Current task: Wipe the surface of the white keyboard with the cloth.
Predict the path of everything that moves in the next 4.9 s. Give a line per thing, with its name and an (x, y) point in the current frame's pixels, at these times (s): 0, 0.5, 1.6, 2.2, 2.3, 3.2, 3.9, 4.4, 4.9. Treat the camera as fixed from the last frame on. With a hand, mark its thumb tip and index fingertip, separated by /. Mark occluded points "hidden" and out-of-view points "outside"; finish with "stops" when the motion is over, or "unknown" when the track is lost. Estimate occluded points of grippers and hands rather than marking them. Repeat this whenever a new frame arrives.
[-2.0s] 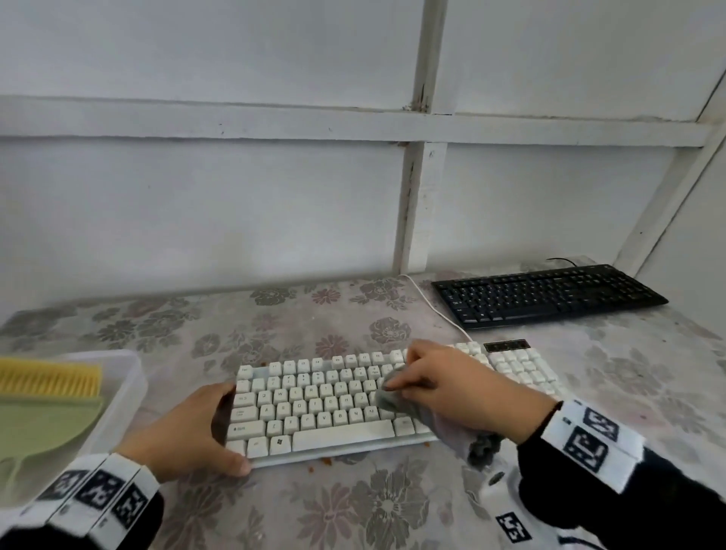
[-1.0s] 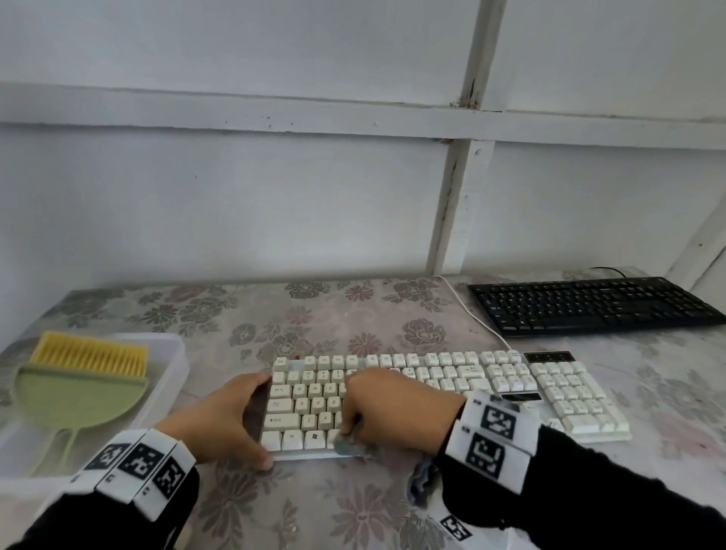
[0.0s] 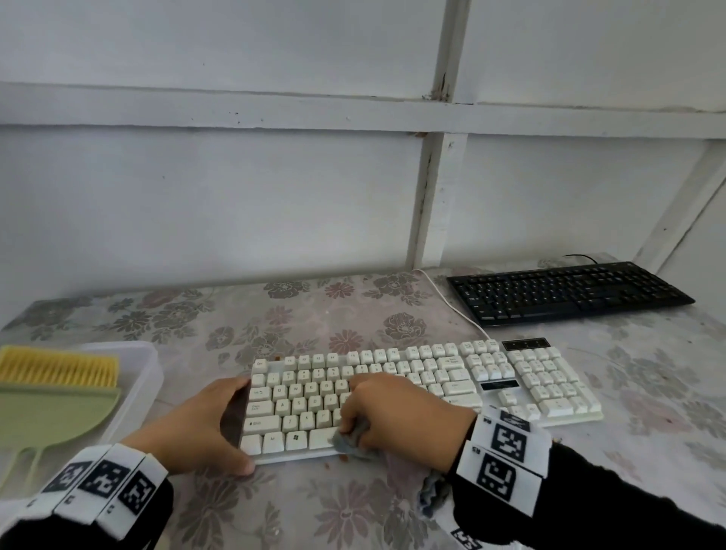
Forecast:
white keyboard: (422, 391) (422, 388) (418, 399) (421, 399) (421, 398) (416, 400) (407, 400) stops
gray cloth: (391, 463) (401, 452) (496, 462) (489, 465) (506, 464) (560, 458) (590, 455) (614, 451) (648, 441)
right hand: (353, 425)/(336, 421) (337, 422)/(333, 413) (445, 419)/(431, 420) (435, 421)/(426, 422) (452, 418)/(448, 424) (516, 412)/(508, 421) (534, 409)/(527, 411) (557, 405)/(543, 402) (584, 397)/(575, 397)

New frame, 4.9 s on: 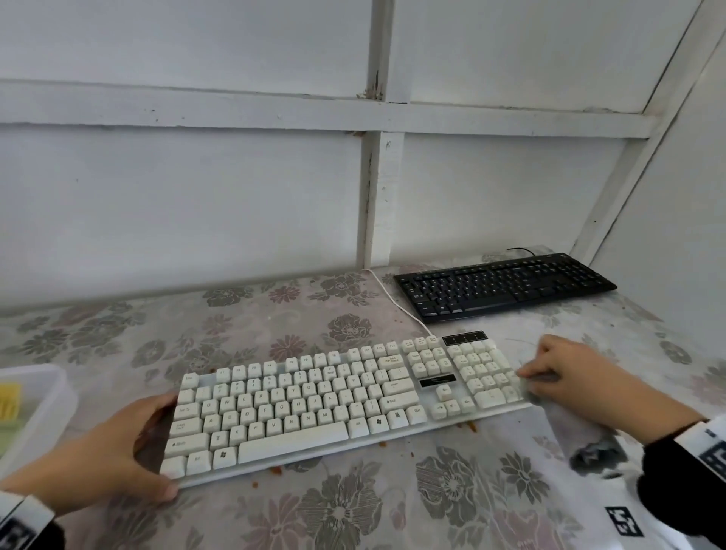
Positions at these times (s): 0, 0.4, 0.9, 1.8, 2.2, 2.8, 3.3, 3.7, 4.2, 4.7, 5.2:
gray cloth: (567, 423) (312, 464) (299, 502) (517, 460) (594, 399) (524, 367) (563, 415) (578, 431) (611, 420) (582, 385) (351, 369)
left hand: (168, 508)/(195, 401) (176, 505)/(196, 396) (176, 511)/(192, 394) (172, 508)/(190, 395) (173, 507)/(196, 398) (184, 499)/(183, 395) (186, 493)/(188, 394) (167, 494)/(185, 405) (186, 495)/(188, 400) (131, 447)/(127, 391) outside
right hand: (512, 386)/(505, 387) (256, 432)/(242, 430) (262, 476)/(257, 468) (483, 418)/(471, 429) (567, 369)/(558, 374) (506, 348)/(491, 339) (536, 382)/(507, 374) (542, 397)/(533, 400) (587, 395)/(549, 385) (547, 370)/(519, 343) (324, 344)/(303, 306)

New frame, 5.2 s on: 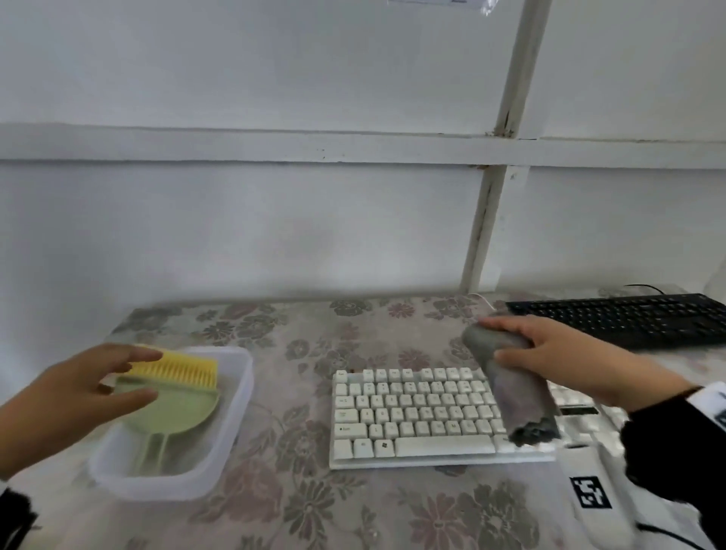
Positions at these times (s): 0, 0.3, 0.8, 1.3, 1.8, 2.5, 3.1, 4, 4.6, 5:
white keyboard: (482, 414) (482, 414) (482, 414) (482, 414) (482, 414) (482, 414) (482, 414) (482, 414) (498, 411) (496, 411)
gray cloth: (513, 383) (305, 368) (208, 402) (194, 428) (197, 434) (188, 446) stops
green dustpan and yellow-bristled brush set: (170, 397) (175, 398) (172, 391) (134, 337) (152, 356) (203, 395) (195, 399) (186, 394) stops
translucent plastic container: (179, 431) (179, 431) (179, 431) (179, 431) (179, 431) (167, 438) (179, 435) (172, 422) stops
left hand: (144, 408)/(163, 361) (141, 410)/(151, 372) (124, 377)/(142, 355) (79, 316)/(95, 293) (99, 331)/(117, 310) (152, 377)/(168, 357) (147, 390)/(163, 368) (346, 391)/(340, 342) (397, 458)/(354, 375) (388, 458)/(357, 385)
right hand: (484, 356)/(460, 320) (277, 341)/(279, 300) (196, 371)/(201, 340) (190, 389)/(202, 375) (198, 420)/(218, 402) (158, 458)/(227, 373) (153, 481)/(230, 374) (505, 406)/(517, 344) (666, 455)/(648, 381) (651, 453)/(640, 414)

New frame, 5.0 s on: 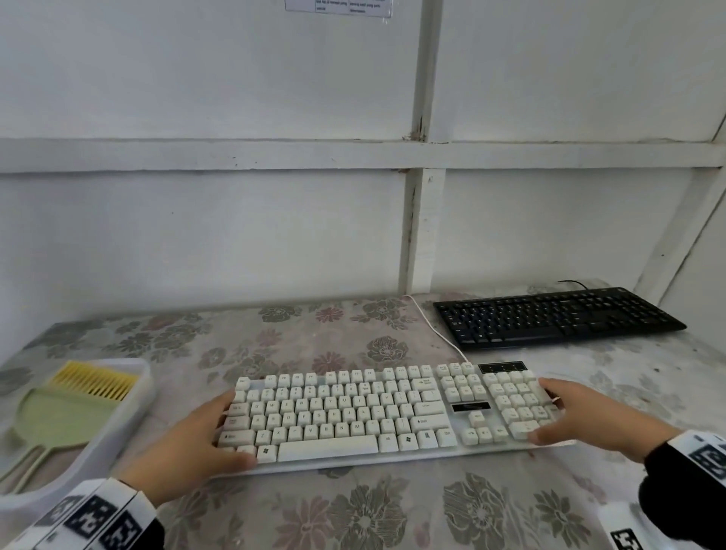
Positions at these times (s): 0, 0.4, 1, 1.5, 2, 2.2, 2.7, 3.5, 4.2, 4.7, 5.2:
white keyboard: (389, 412) (361, 410) (330, 382) (323, 359) (322, 342) stops
translucent plastic container: (70, 440) (70, 440) (70, 440) (70, 440) (70, 440) (70, 440) (70, 440) (70, 440) (93, 441) (107, 425) (152, 368)
left hand: (265, 464)/(251, 392) (241, 476)/(213, 395) (211, 441)/(193, 383) (212, 405)/(195, 361) (226, 379)/(197, 339) (227, 374)/(200, 337) (230, 364)/(209, 338) (157, 469)/(151, 410) outside outside/(31, 404) (81, 389)/(85, 354)
right hand: (534, 445)/(530, 408) (500, 436)/(493, 400) (447, 396)/(443, 368) (428, 372)/(425, 351) (419, 349)/(430, 332) (418, 342)/(431, 321) (420, 342)/(431, 325) (265, 434)/(295, 370) (9, 496)/(104, 396) (29, 472)/(119, 375) (109, 391)/(151, 348)

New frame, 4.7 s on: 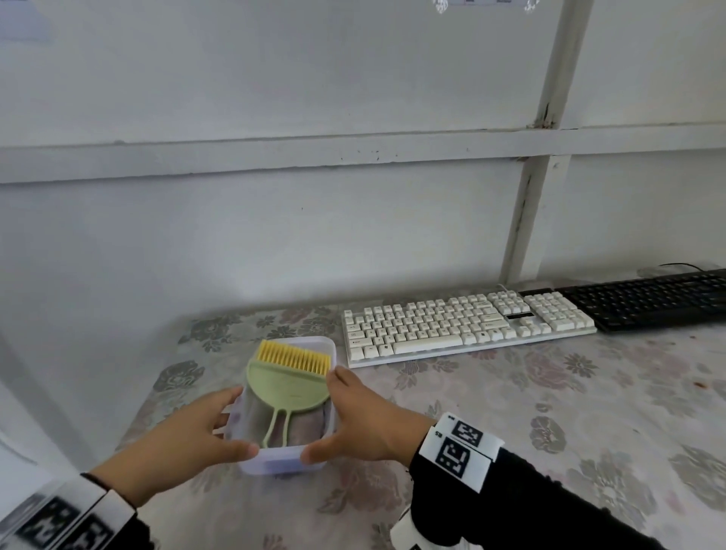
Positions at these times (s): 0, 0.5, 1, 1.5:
translucent plastic container: (286, 412) (296, 361) (298, 346) (296, 345)
left hand: (273, 465)/(263, 389) (285, 376)/(266, 344) (285, 353)/(269, 324) (283, 356)/(272, 324)
right hand: (296, 450)/(325, 361) (308, 377)/(323, 338) (316, 357)/(324, 332) (315, 356)/(327, 330)

